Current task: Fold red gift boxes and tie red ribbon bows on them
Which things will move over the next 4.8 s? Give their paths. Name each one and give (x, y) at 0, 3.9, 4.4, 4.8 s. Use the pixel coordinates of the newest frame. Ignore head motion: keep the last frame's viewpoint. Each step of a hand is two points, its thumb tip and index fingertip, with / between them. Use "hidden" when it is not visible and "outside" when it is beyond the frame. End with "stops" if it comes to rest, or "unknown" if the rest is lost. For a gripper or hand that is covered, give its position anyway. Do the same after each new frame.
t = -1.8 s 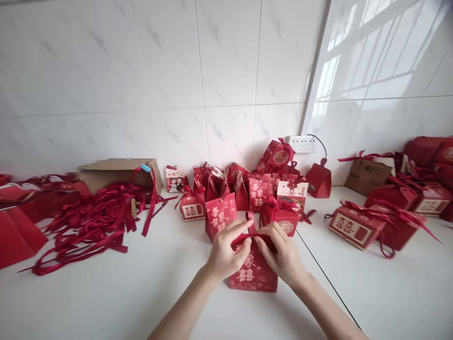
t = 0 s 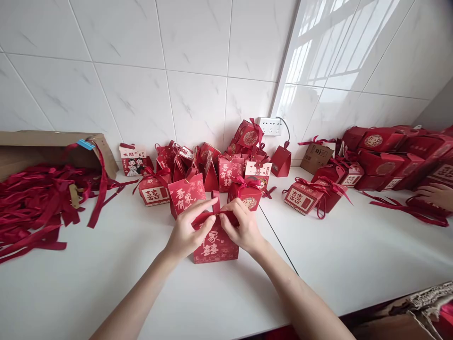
left hand: (213, 215)/(218, 200) (215, 214)/(216, 215) stops
right hand: (223, 215)/(220, 216) (305, 216)/(295, 228) (226, 213)/(226, 212) (224, 216)/(224, 220)

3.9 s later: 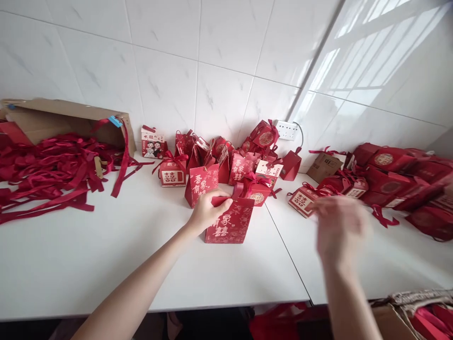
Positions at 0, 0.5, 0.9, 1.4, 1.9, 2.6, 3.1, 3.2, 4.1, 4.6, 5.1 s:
right hand: (320, 207)/(310, 216) (242, 200)/(243, 199) (239, 203)/(239, 206) (240, 200)/(240, 206) (239, 202)/(239, 207) (240, 202)/(239, 208) (239, 203)/(239, 208) (238, 202)/(239, 208) (239, 204)/(238, 206) (240, 204)/(241, 205) (240, 204)/(243, 207)

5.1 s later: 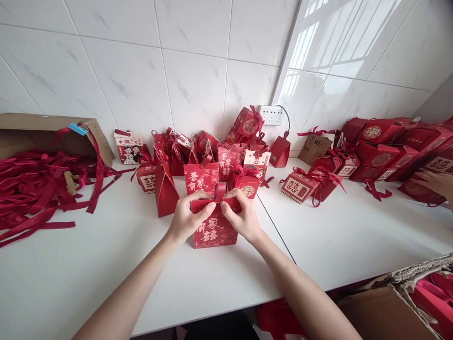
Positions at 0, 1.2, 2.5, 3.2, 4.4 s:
left hand: (216, 202)/(213, 203) (213, 202)/(214, 203) (217, 200)/(214, 204) (214, 199)/(210, 195) (212, 204)/(221, 198)

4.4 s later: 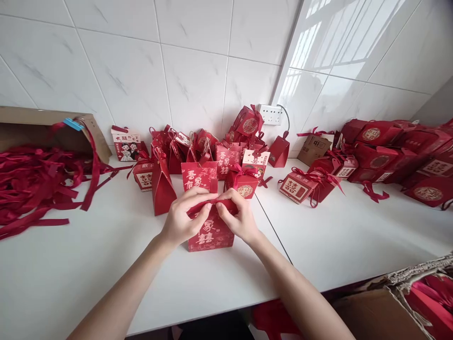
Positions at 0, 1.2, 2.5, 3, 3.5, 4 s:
red floral gift box with loop handle: (211, 229) (210, 229) (210, 228) (239, 193) (255, 206) outside
left hand: (209, 203)/(218, 197) (209, 202)/(216, 192) (208, 201)/(208, 182) (228, 220)/(221, 188) (230, 228)/(227, 187) (391, 333)/(433, 280)
right hand: (218, 203)/(217, 205) (217, 204)/(219, 207) (220, 202)/(218, 203) (268, 176)/(265, 178) (279, 190)/(271, 187) outside

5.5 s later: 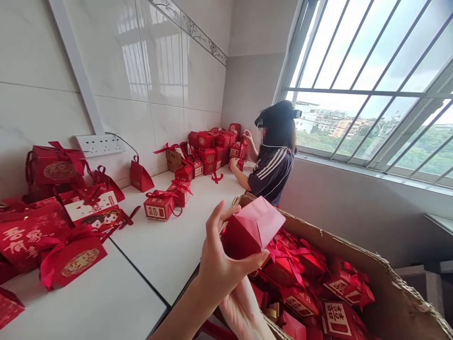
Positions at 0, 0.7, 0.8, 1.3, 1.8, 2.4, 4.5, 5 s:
red floral gift box with loop handle: (251, 230) (270, 251) (269, 253) (287, 260) (303, 268) (304, 280) outside outside
left hand: (263, 249)/(222, 201) (235, 257)/(235, 227) (240, 271)/(237, 234) (262, 273)/(256, 235) (298, 263)/(279, 256) (276, 273)/(269, 249) (275, 319)/(272, 320) (277, 312)/(274, 319)
right hand: (224, 254)/(219, 238) (304, 261)/(303, 265) (302, 259)/(302, 261) (325, 267)/(324, 270) (325, 276)/(318, 274) (347, 279)/(344, 285) outside outside

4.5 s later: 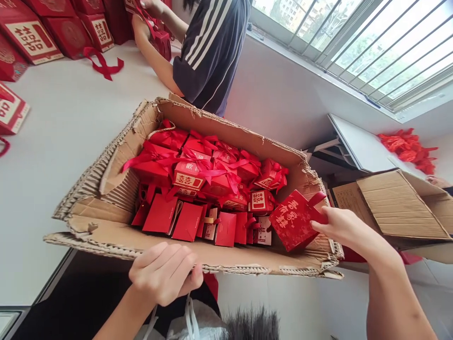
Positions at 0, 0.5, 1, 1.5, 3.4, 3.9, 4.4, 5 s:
red floral gift box with loop handle: (295, 221) (278, 222) (183, 253) (219, 218) hidden hidden hidden hidden
left hand: (199, 260)/(197, 259) (201, 252)/(198, 258) (182, 188)/(181, 174) (118, 151)/(142, 168) unknown
right hand: (314, 220)/(331, 225) (297, 223)/(308, 226) (231, 209)/(230, 206) (270, 232)/(251, 171) unknown

